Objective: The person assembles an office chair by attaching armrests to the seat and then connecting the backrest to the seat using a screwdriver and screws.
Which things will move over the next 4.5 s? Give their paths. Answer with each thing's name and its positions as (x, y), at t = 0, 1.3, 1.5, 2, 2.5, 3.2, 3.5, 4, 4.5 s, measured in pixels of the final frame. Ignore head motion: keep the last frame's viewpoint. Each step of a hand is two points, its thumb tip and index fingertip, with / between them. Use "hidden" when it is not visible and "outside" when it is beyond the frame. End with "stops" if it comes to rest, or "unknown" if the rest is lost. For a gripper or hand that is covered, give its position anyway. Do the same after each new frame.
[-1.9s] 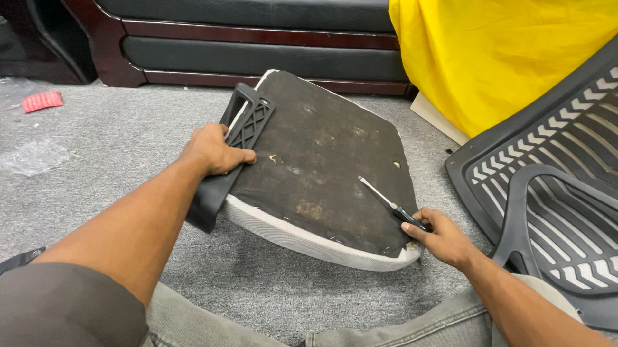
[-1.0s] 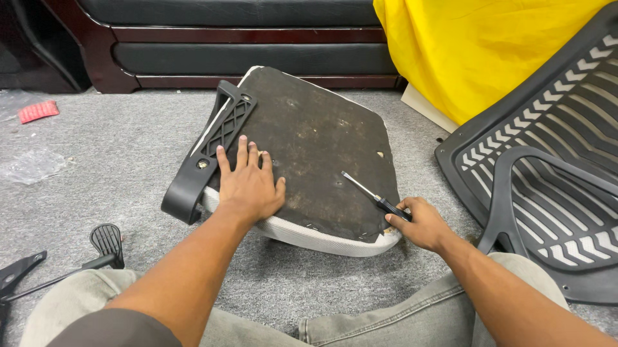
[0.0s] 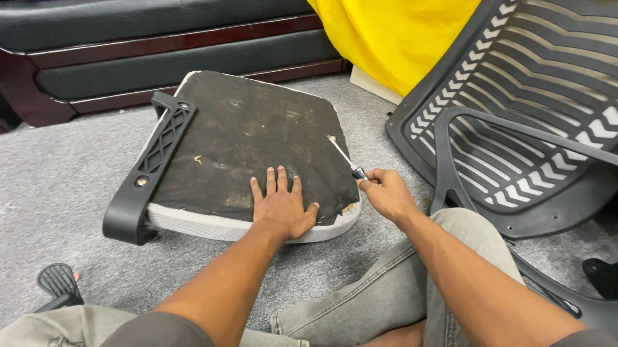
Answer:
chair seat cushion with dark underside: (256, 152) (237, 155) stops
black-handled screwdriver: (353, 168) (461, 184) (464, 182) (439, 154) (387, 169) (362, 198) (359, 198) (345, 204) (353, 201)
black plastic loop armrest: (517, 178) (557, 194) (553, 195) (545, 193) (519, 169) (510, 182) (481, 167) (425, 122) (381, 117)
left hand: (314, 205)/(294, 176) (381, 211)/(371, 194) (381, 210)/(372, 192) (375, 206)/(366, 188) (353, 171)/(337, 153) (391, 163)/(382, 137) (367, 149)/(359, 127) (332, 148)/(311, 141) (340, 144)/(310, 155)
right hand: (360, 182)/(361, 181) (459, 203)/(473, 186) (452, 193)/(471, 180) (424, 177)/(441, 158) (389, 183)/(403, 147) (365, 209)/(380, 198) (358, 208)/(368, 185) (356, 214)/(350, 181) (364, 212)/(346, 174)

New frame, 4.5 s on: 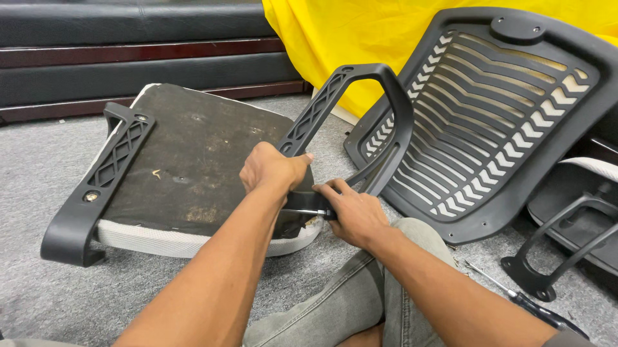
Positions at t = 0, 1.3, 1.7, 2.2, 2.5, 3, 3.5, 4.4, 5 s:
chair seat cushion with dark underside: (205, 166) (215, 163) (214, 163) (209, 164) (202, 166) (177, 153) (171, 143) (162, 157) (166, 167)
black-handled screwdriver: (323, 212) (324, 230) (325, 231) (326, 228) (328, 234) (310, 256) (280, 247) (297, 195) (293, 206)
black plastic loop armrest: (350, 135) (336, 150) (335, 150) (336, 150) (334, 152) (312, 167) (278, 168) (267, 183) (262, 188)
left hand: (312, 158)/(283, 167) (292, 197)/(300, 228) (285, 218)/(290, 242) (284, 223)/(281, 232) (273, 230)/(270, 238) (254, 204)/(259, 209) (226, 193)/(240, 196) (218, 227)/(225, 226) (224, 218)/(235, 230)
right hand: (332, 222)/(316, 187) (338, 235)/(334, 206) (338, 237)/(334, 207) (337, 233)/(333, 204) (337, 236)/(333, 209) (308, 254)/(313, 229) (270, 249)/(281, 223) (264, 179)/(276, 208) (260, 187)/(274, 220)

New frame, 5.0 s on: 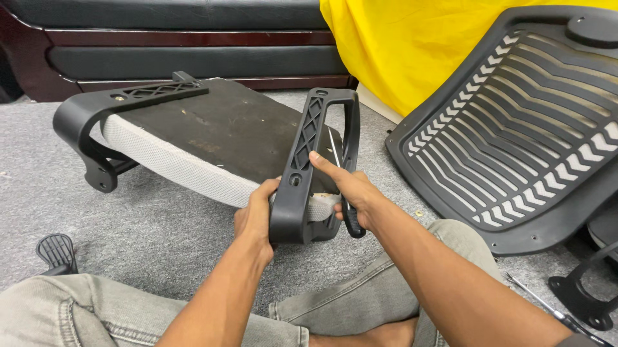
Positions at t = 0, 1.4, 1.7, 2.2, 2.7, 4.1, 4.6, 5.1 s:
black-handled screwdriver: (341, 178) (401, 171) (440, 167) (509, 204) (507, 258) (475, 176) (416, 148) (372, 116)
left hand: (279, 180)/(284, 197) (376, 161)/(364, 141) (399, 174)/(385, 167) (447, 178)/(438, 177) (490, 189)/(482, 188) (424, 154)/(417, 152) (366, 122)/(363, 120) (319, 96)/(314, 90)
right hand: (314, 155)/(320, 191) (390, 175)/(393, 178) (431, 170)/(434, 184) (490, 211)/(496, 217) (493, 273)/(496, 269) (457, 186)/(458, 188) (403, 161)/(404, 166) (355, 126)/(358, 131)

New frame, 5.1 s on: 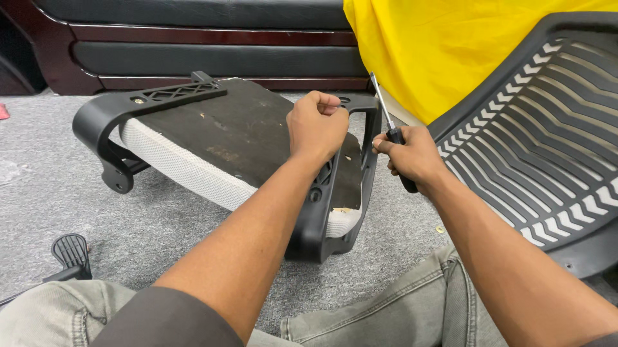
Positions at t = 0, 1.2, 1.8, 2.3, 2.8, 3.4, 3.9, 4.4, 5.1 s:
chair seat cushion with dark underside: (241, 143) (241, 143) (241, 143) (241, 143) (241, 143) (241, 143) (240, 146) (240, 146) (222, 170)
black-handled screwdriver: (394, 133) (360, 86) (362, 83) (365, 84) (376, 105) (377, 110) (385, 148) (367, 188) (363, 194)
small metal screw: hidden (341, 100) (341, 99) (341, 99) (351, 97) (346, 98) (322, 132) stops
left hand: (340, 111)/(335, 105) (338, 112)/(340, 112) (336, 111)/(339, 107) (335, 110)/(338, 108) (345, 103)/(348, 109) (295, 146)/(294, 135) (270, 176)/(193, 199) (283, 182)/(229, 192) (230, 210)/(203, 213)
right hand: (376, 143)/(378, 148) (345, 99)/(347, 103) (347, 96)/(349, 99) (351, 96)/(354, 99) (356, 101)/(363, 114) (356, 103)/(358, 117) (361, 148)/(369, 158) (347, 179)/(352, 195) (342, 198)/(351, 204)

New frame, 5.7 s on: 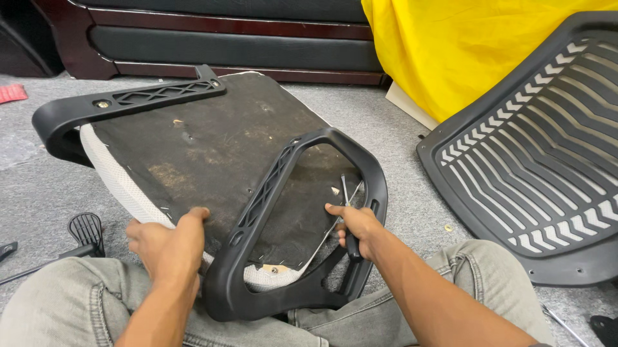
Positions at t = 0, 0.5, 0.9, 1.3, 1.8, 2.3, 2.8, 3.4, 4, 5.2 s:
chair seat cushion with dark underside: (222, 169) (227, 166) (218, 157) (217, 150) (227, 142) stops
black-handled screwdriver: (349, 212) (345, 214) (348, 203) (332, 202) (353, 196) (356, 195) (350, 202) (348, 204) (352, 201) (356, 191)
black plastic loop armrest: (290, 222) (308, 219) (308, 214) (319, 222) (326, 215) (322, 217) (316, 219) (315, 220) (316, 213) (320, 218)
left hand: (205, 210)/(135, 224) (297, 190)/(272, 181) (311, 163)/(288, 158) (339, 180)/(316, 146) (347, 173)/(347, 126) (350, 161)/(345, 132) (353, 155)/(342, 133) (346, 149)/(343, 125) (347, 143)/(346, 121) (363, 175)/(342, 132)
right hand: (328, 206)/(336, 221) (320, 207)/(332, 215) (324, 194)/(335, 203) (328, 169)/(324, 179) (352, 149)/(352, 169) (358, 154)/(358, 168) (358, 157)/(357, 167) (355, 168)/(360, 180) (358, 162)/(362, 174) (357, 152)/(362, 162)

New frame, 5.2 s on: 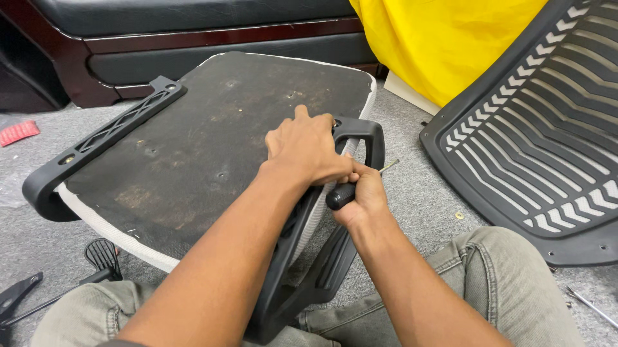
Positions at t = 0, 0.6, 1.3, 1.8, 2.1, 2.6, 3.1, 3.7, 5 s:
chair seat cushion with dark underside: (220, 156) (219, 156) (212, 159) (204, 169) (194, 170) (185, 174) (182, 176) (179, 170) (184, 167)
black-handled screwdriver: (350, 190) (372, 163) (374, 146) (361, 164) (359, 151) (360, 91) (333, 100) (327, 106) (311, 101)
black plastic loop armrest: (309, 224) (314, 213) (312, 221) (284, 224) (271, 227) (270, 234) (267, 236) (252, 234) (253, 230)
small metal screw: (335, 124) (335, 124) (335, 124) (335, 124) (335, 124) (335, 124) (299, 140) stops
left hand: (350, 175)/(326, 133) (349, 195)/(324, 121) (335, 181)/(321, 127) (314, 185)/(335, 194) (282, 179)/(302, 195) (293, 177)/(305, 201) (286, 182)/(299, 204) (283, 178)/(289, 190) (267, 177)/(282, 185)
right hand: (346, 150)/(352, 160) (352, 165)/(365, 160) (338, 121)/(346, 141) (335, 125)/(340, 144) (325, 130)/(344, 154) (326, 112)/(360, 116) (309, 137)/(340, 131) (311, 130)/(329, 133) (307, 133)/(311, 126)

